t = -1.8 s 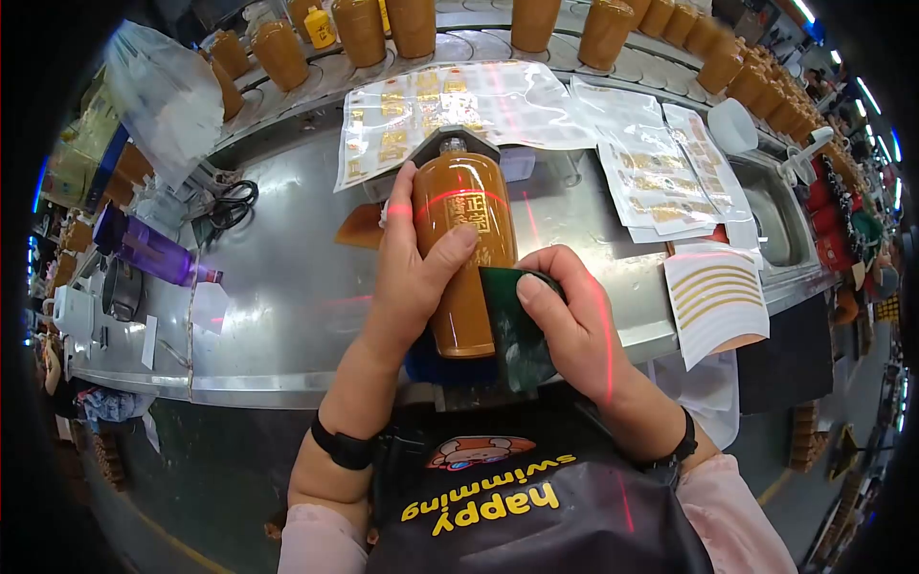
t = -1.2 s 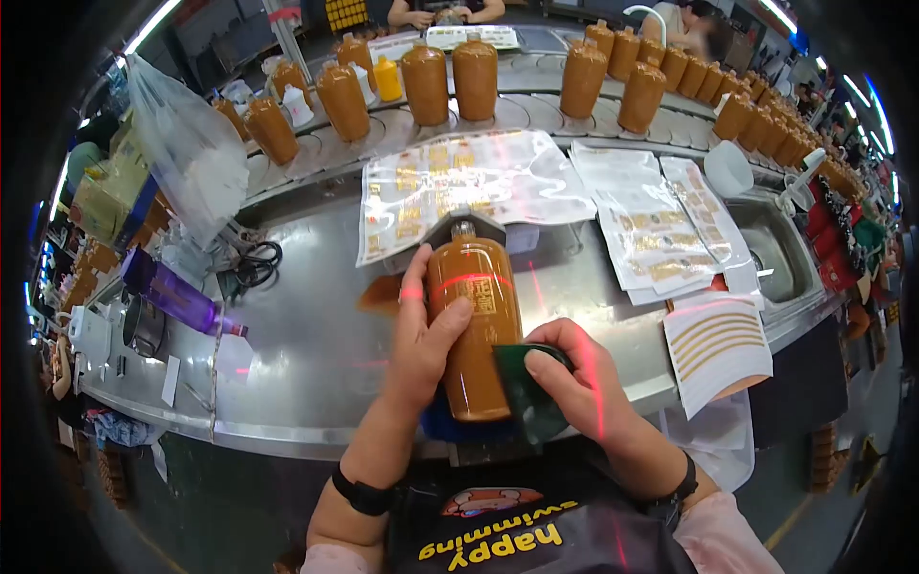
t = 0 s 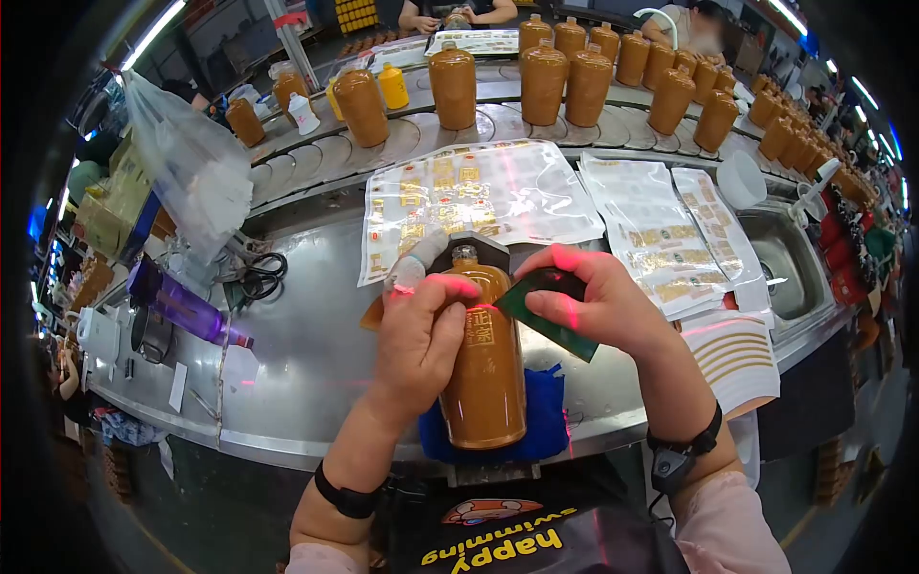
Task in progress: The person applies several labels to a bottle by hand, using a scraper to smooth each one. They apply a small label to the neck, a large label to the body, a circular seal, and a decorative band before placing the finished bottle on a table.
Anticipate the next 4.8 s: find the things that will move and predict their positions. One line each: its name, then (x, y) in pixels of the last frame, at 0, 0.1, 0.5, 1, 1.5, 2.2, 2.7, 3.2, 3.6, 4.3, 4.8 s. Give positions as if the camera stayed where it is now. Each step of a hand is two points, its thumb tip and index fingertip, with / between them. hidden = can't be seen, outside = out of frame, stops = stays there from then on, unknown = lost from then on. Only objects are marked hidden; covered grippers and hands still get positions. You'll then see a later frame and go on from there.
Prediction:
green plastic scraper: (546, 310) (543, 312) (543, 278) hidden hidden hidden hidden hidden hidden (526, 322) (525, 330)
small decal with square gold lettering: (480, 333) (480, 332) (479, 332) (475, 333) (475, 333) (474, 331) (520, 190) (485, 293) (479, 331) (471, 331) (471, 322)
left hand: (459, 309)/(473, 294) (463, 308)/(474, 294) (471, 326)/(476, 315) (458, 334)/(450, 322) (453, 318)/(445, 318) (453, 318)/(446, 318) (444, 327)/(430, 281) (413, 324)/(421, 286) (462, 334)/(428, 284) (463, 322)/(431, 276) (465, 326)/(428, 277)
right hand: (527, 307)/(519, 284) (525, 311)/(515, 287) (536, 300)/(520, 263) (493, 324)/(500, 314) (492, 320)/(500, 305) (488, 317)/(491, 286) (513, 178)/(517, 170) (493, 270)/(503, 255) (483, 313)/(489, 298) (495, 361)/(483, 312) (491, 374)/(477, 320)

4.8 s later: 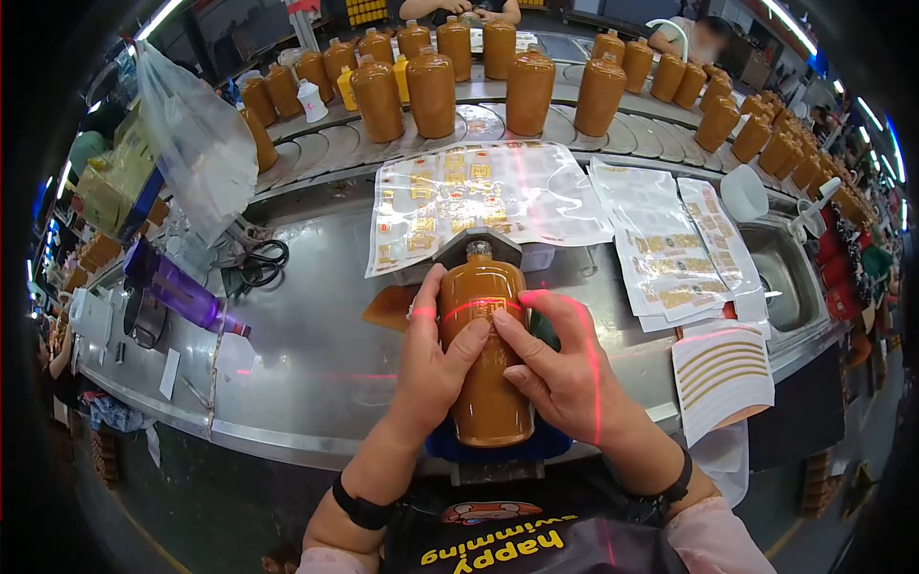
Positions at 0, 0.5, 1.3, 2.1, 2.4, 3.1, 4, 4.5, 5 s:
brown ceramic bottle: (487, 350) (487, 351) (487, 352) (487, 351) (489, 351) (488, 354) (494, 354) (488, 351) (483, 382)
green plastic scraper: (543, 329) (538, 324) (542, 333) (545, 331) (495, 298) (494, 275) (525, 258) (518, 344) (597, 317)
small decal with square gold lettering: (487, 319) (485, 319) (488, 326) (489, 323) (490, 328) (491, 329) (491, 329) (491, 329) (483, 372)
left hand: (481, 322)/(442, 271) (477, 315)/(444, 269) (473, 320)/(443, 272) (464, 312)/(446, 269) (487, 335)/(444, 272) (489, 448)/(424, 345) (442, 400)/(431, 358) (424, 309)/(430, 289) (475, 267)/(493, 280)
right hand: (505, 371)/(497, 316) (501, 369)/(496, 309) (508, 380)/(500, 322) (513, 374)/(506, 316) (501, 307)/(481, 271) (493, 294)/(487, 272) (519, 264)/(527, 241) (508, 357)/(508, 334) (589, 323)/(581, 280)

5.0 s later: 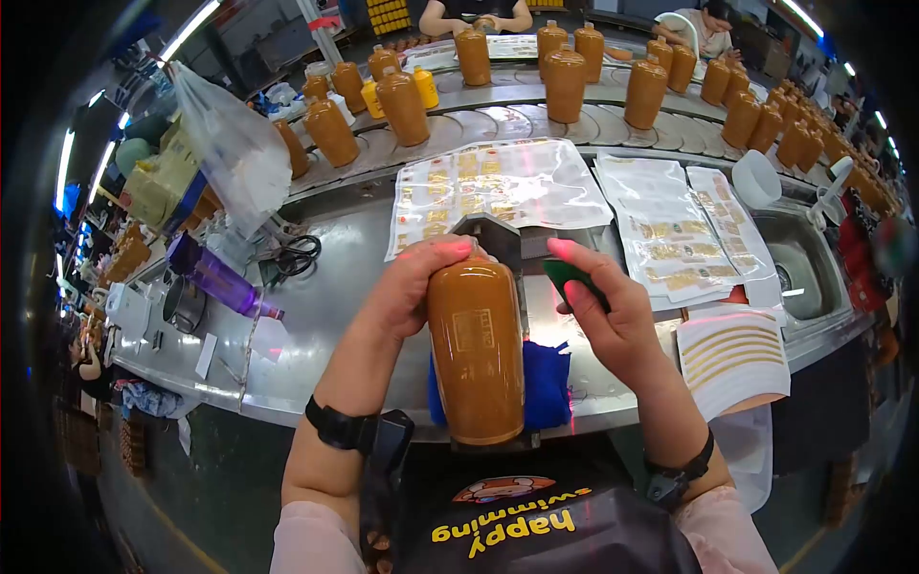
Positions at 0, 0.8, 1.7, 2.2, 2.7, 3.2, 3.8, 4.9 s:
brown ceramic bottle: (475, 344) (295, 517) (349, 537) hidden hidden hidden hidden hidden
brown ceramic bottle: hidden hidden hidden (392, 139) (460, 108) (504, 92) (367, 262) (470, 328)
green plastic scraper: (574, 283) (497, 384) (487, 332) hidden hidden hidden hidden (527, 285)
small decal with square gold lettering: (472, 333) (281, 493) hidden hidden hidden hidden hidden hidden
left hand: (465, 242)/(484, 254) (220, 480)/(229, 458) (340, 533)/(339, 541) (347, 537)/(340, 533) unknown
right hand: (568, 289)/(558, 249) (496, 385)/(479, 336) (476, 308)/(452, 297) (428, 127)/(412, 117) unknown

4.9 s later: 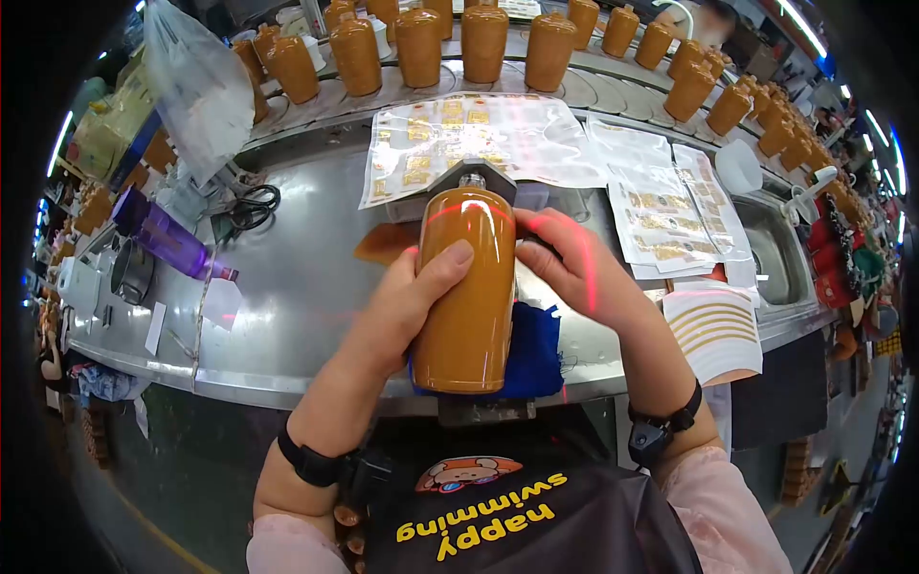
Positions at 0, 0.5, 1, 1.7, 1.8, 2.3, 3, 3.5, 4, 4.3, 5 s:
brown ceramic bottle: (465, 287) (475, 288) (480, 272) (482, 276) (482, 276) (475, 280) (472, 284) (464, 290) (480, 278) stops
green plastic scraper: (534, 241) hidden hidden hidden hidden hidden hidden hidden (687, 193) (630, 192) (519, 197)
large decal with gold characters and red logo: hidden hidden hidden hidden hidden hidden (627, 139) (678, 172) (605, 223) (496, 261) (484, 257)
left hand: (466, 246)/(485, 259) (498, 254)/(489, 254) (499, 261)/(447, 227) (497, 372)/(507, 304) (494, 369)/(502, 305) (480, 369)/(488, 314) (491, 362)/(450, 283) (492, 354)/(439, 270) (494, 368)/(435, 275) (468, 355)/(420, 260) (480, 275)/(439, 216)
right hand: (519, 254)/(512, 216) (525, 243)/(509, 234) (524, 225)/(505, 207) (601, 180)/(583, 161) (585, 155)/(562, 138) (557, 149)/(542, 149) (650, 131)/(658, 134) (691, 161)/(695, 160) (645, 184)/(662, 182) (518, 207)/(527, 194) (492, 207)/(502, 198)

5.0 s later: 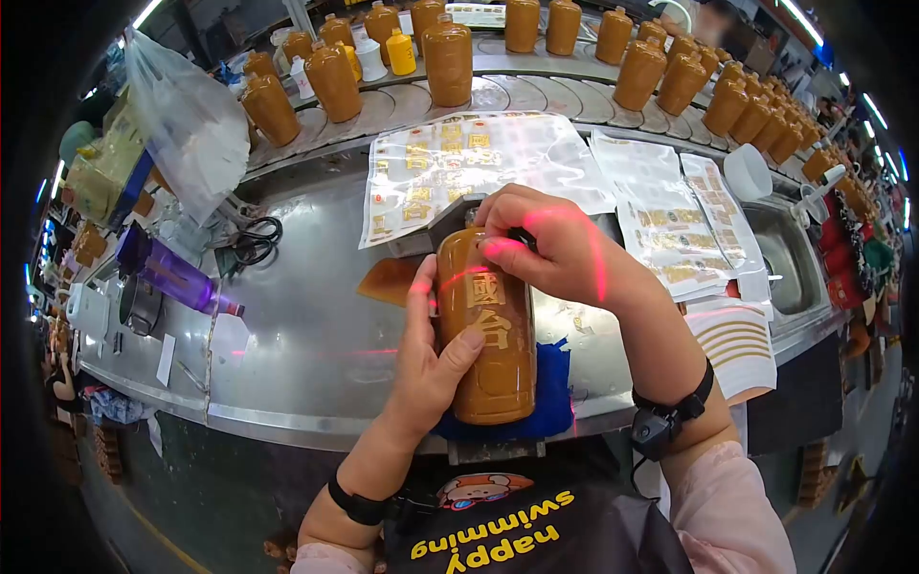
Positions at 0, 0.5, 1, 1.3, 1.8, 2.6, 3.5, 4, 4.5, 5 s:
green plastic scraper: (521, 238) (521, 237) (519, 235) (547, 273) (546, 301) stops
left hand: (482, 327)/(439, 259) (483, 325)/(437, 257) (483, 326)/(439, 258) (468, 323)/(438, 258) (475, 325)/(437, 259) (469, 274)/(439, 246) (476, 275)/(439, 246) (470, 238)/(457, 228) (461, 237)/(474, 214) (474, 231)/(472, 211)
right hand: (493, 251)/(504, 240) (493, 249)/(503, 240) (490, 247)/(502, 236) (528, 277)/(525, 227) (506, 327)/(528, 243) (502, 333)/(529, 243) stops

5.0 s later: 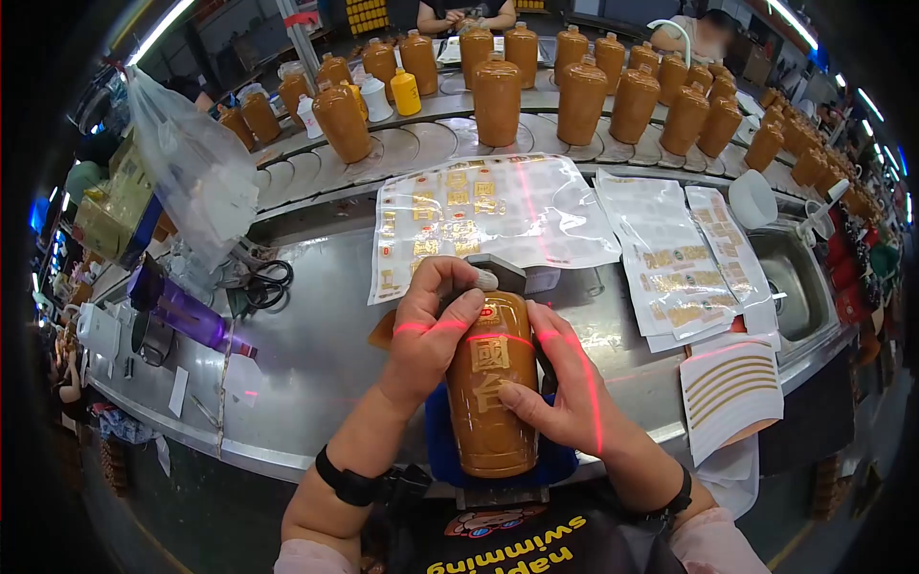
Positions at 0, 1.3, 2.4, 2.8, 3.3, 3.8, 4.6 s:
green plastic scraper: (544, 367) (554, 285) (536, 322) (549, 314) (535, 335) (505, 341) (540, 388)
left hand: (478, 297)/(476, 277) (481, 324)/(465, 286) (499, 402)/(495, 354) (487, 412)/(474, 366) (472, 425)/(448, 375) (459, 366)/(443, 296) (493, 460)/(480, 380)
right hand: (502, 394)/(535, 302) (540, 313)/(541, 253) (531, 298)/(528, 284) (538, 311)/(539, 283) (539, 308)/(535, 294) (529, 358)/(531, 337) (541, 373)/(539, 361)

